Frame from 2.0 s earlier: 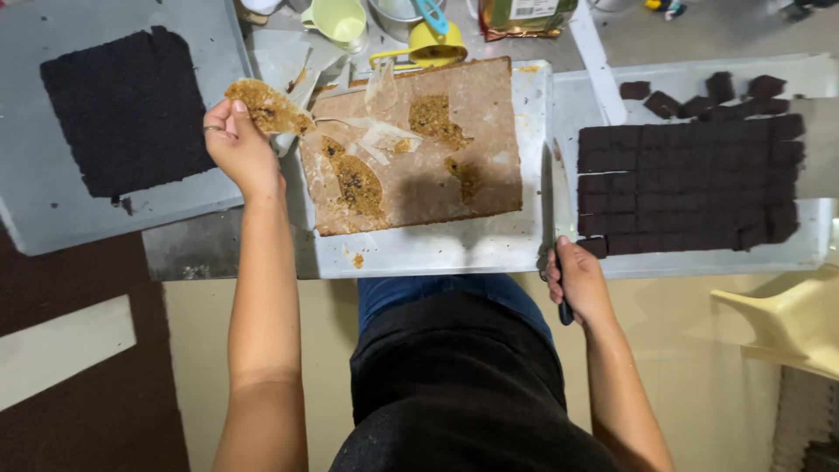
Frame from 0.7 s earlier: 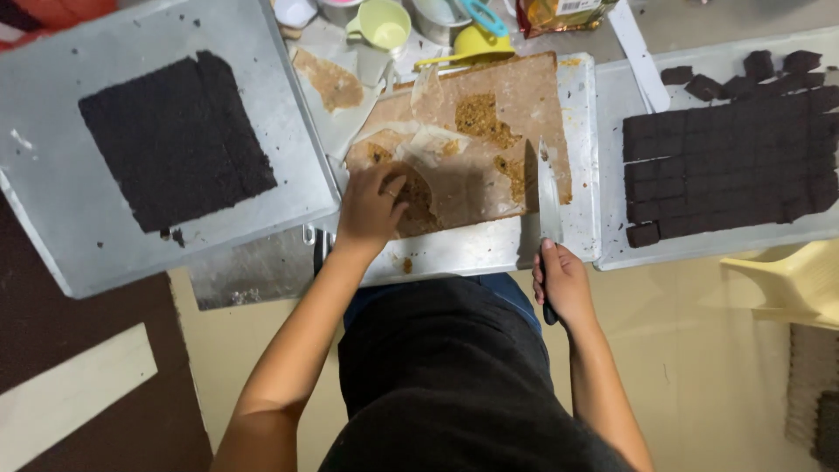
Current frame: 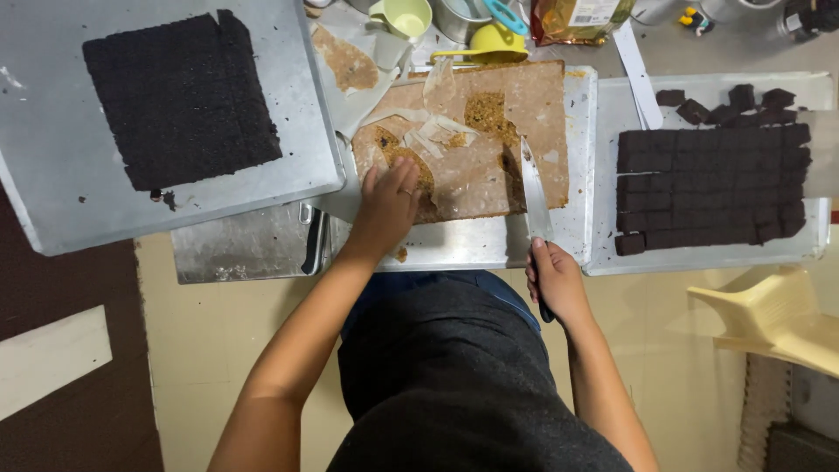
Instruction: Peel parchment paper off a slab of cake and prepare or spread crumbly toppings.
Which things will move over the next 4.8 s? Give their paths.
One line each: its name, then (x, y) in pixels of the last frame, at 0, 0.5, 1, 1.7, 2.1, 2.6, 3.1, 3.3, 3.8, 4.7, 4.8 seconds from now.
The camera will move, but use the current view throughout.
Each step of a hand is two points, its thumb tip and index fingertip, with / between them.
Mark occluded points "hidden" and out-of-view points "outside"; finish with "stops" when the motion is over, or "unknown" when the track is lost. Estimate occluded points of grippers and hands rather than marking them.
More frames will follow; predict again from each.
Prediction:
kitchen knife with black handle: (539, 227) (546, 238) (551, 240) (552, 230) (560, 227) (557, 228) (556, 224) (562, 231) stops
small brown parchment scrap: hidden hidden hidden hidden hidden (450, 247) (397, 86) (383, 83) (353, 77) stops
folded white parchment scrap: (450, 132) (450, 132) (450, 132) (450, 132) (450, 132) (450, 132) (450, 132) (450, 132) (431, 125) hidden hidden
left hand: (420, 196)/(418, 168) (444, 204)/(433, 189) (448, 199)/(434, 207) (447, 215)/(438, 220) (460, 229)/(451, 213) (440, 249)/(447, 243) (376, 95)/(367, 79) (351, 81)/(345, 70) (443, 177)/(451, 156) (442, 141)/(445, 130) (441, 142)/(445, 131)
right hand: (537, 240)/(530, 263) (544, 251)/(536, 273) (548, 254)/(539, 275) (550, 241)/(541, 263) (557, 239)/(549, 261) stops

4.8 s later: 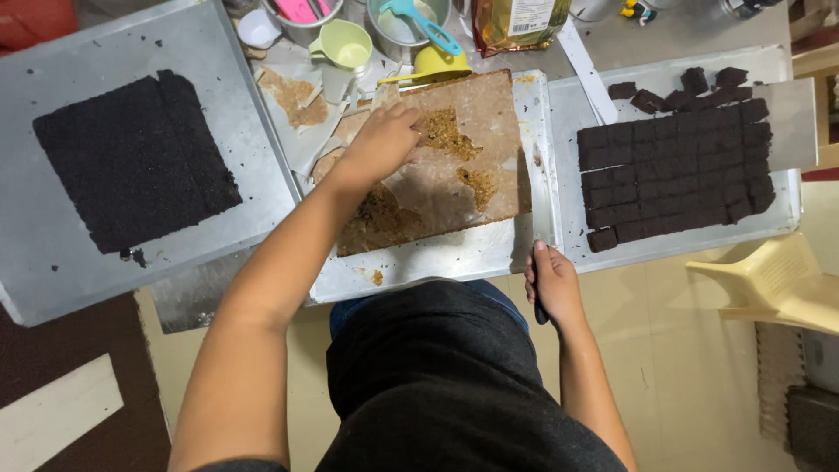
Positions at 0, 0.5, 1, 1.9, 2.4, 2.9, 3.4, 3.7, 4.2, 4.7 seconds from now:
kitchen knife with black handle: (541, 231) (529, 233) (536, 232) (519, 222) (520, 223) (521, 221) (519, 219) (522, 218) (521, 217) (523, 203)
thin white parchment strip: hidden hidden hidden (378, 163) (384, 167) (381, 162) (327, 119) (308, 72) (286, 61) hidden
folded white parchment scrap: hidden hidden hidden (374, 130) (374, 130) (374, 130) (374, 130) (374, 130) (374, 130) (367, 148)
left hand: (413, 158)/(415, 146) (430, 136)/(426, 129) (391, 150)/(408, 137) (390, 184)/(391, 179) (386, 182)/(383, 184) (383, 167)/(378, 165) (360, 143)/(366, 147) (299, 49)/(292, 46) (306, 103)/(301, 100) (377, 160)/(368, 137)
right hand: (539, 242)/(530, 263) (528, 244)/(522, 266) (532, 244)/(524, 264) (520, 235)/(514, 256) (518, 234)/(514, 256) (520, 233)/(515, 256) (520, 231)/(515, 252) (522, 230)/(516, 252) (519, 227)/(513, 249) (522, 214)/(519, 236)

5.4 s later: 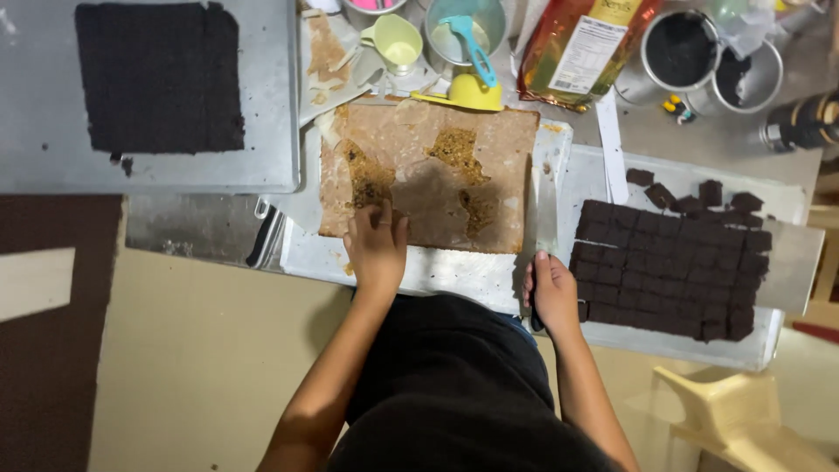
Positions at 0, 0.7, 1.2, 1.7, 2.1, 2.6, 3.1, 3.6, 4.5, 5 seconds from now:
kitchen knife with black handle: (544, 241) (532, 234) (535, 243) (481, 284) (457, 300) (451, 312) (440, 315) (438, 319) (445, 318) (446, 312)
left hand: (405, 223)/(387, 201) (398, 215)/(396, 206) (408, 209)/(396, 200) (409, 195)/(406, 193) (416, 188)/(430, 171) (404, 168)/(413, 164) (409, 158)/(414, 161) (415, 155)/(415, 152) (424, 148)/(430, 148) (420, 171)/(432, 162)
right hand: (541, 253)/(530, 272) (533, 243)/(523, 263) (529, 250)/(519, 267) (473, 289)/(458, 302) (449, 304)/(434, 316) (443, 311)/(426, 321) (431, 316)/(413, 322) (428, 318)/(410, 325) (434, 316)/(416, 323) (437, 314)/(420, 321)

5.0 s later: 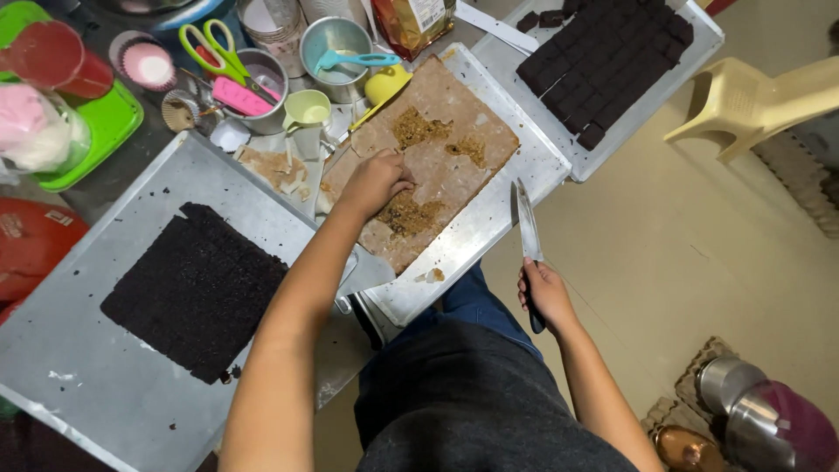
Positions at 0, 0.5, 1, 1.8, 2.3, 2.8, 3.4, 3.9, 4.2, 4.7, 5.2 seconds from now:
kitchen knife with black handle: (531, 252) (532, 244) (530, 241) (531, 238) (537, 238) (533, 237) stops
left hand: (410, 194)/(410, 180) (406, 163)/(410, 158) (329, 134)/(321, 128) (408, 176)/(411, 146) (394, 151)/(394, 146) (399, 175)/(404, 157) (391, 193)/(392, 176) (393, 168)/(393, 165) (368, 180)/(364, 173) (260, 176)/(257, 178) (343, 173)/(340, 176)
right hand: (528, 260)/(524, 278) (529, 251)/(525, 270) (527, 247)/(524, 266) (526, 246)/(524, 265) (533, 245)/(528, 263) (528, 244)/(525, 262) stops

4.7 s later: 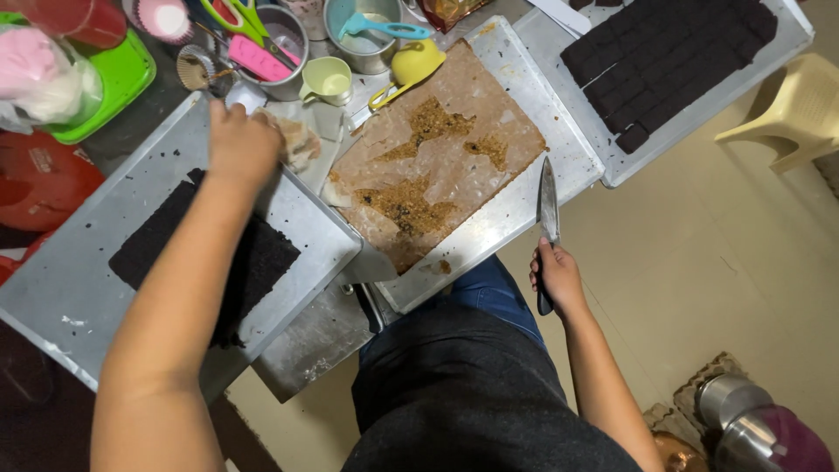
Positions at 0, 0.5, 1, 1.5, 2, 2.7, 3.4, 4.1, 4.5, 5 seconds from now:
crumpled tan parchment scrap: hidden hidden hidden (420, 144) (369, 127) (347, 129) (332, 151) (339, 152) stops
left hand: (270, 139)/(267, 141) (355, 146)/(352, 149) (390, 129)/(390, 122) (426, 145)/(416, 140) (368, 127)/(362, 133) (350, 141)/(347, 136) (337, 178)/(328, 156) (426, 162)/(418, 155) (424, 157)/(420, 159) (447, 180)/(429, 152)

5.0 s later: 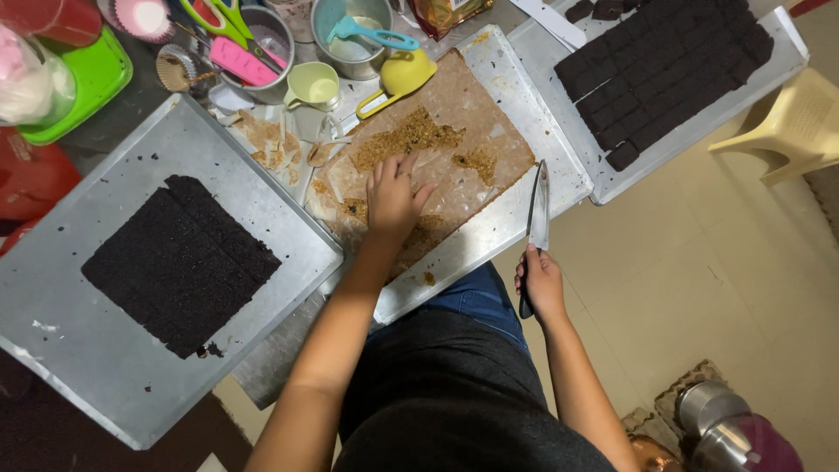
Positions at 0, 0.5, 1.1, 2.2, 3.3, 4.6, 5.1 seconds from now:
kitchen knife with black handle: (537, 239) (539, 243) (541, 244) (533, 251) (525, 244) (549, 266) (549, 277)
left hand: (433, 186)/(414, 157) (428, 170)/(422, 158) (417, 188)/(414, 185) (471, 185)/(468, 176) (296, 138)/(294, 138) (483, 195)/(485, 189) (481, 194)/(480, 178)
right hand: (530, 246)/(523, 263) (532, 250)/(525, 267) (534, 250)/(527, 267) (526, 258)/(518, 275) (519, 250)/(513, 268) (539, 272)/(532, 288) (540, 282)/(530, 298)

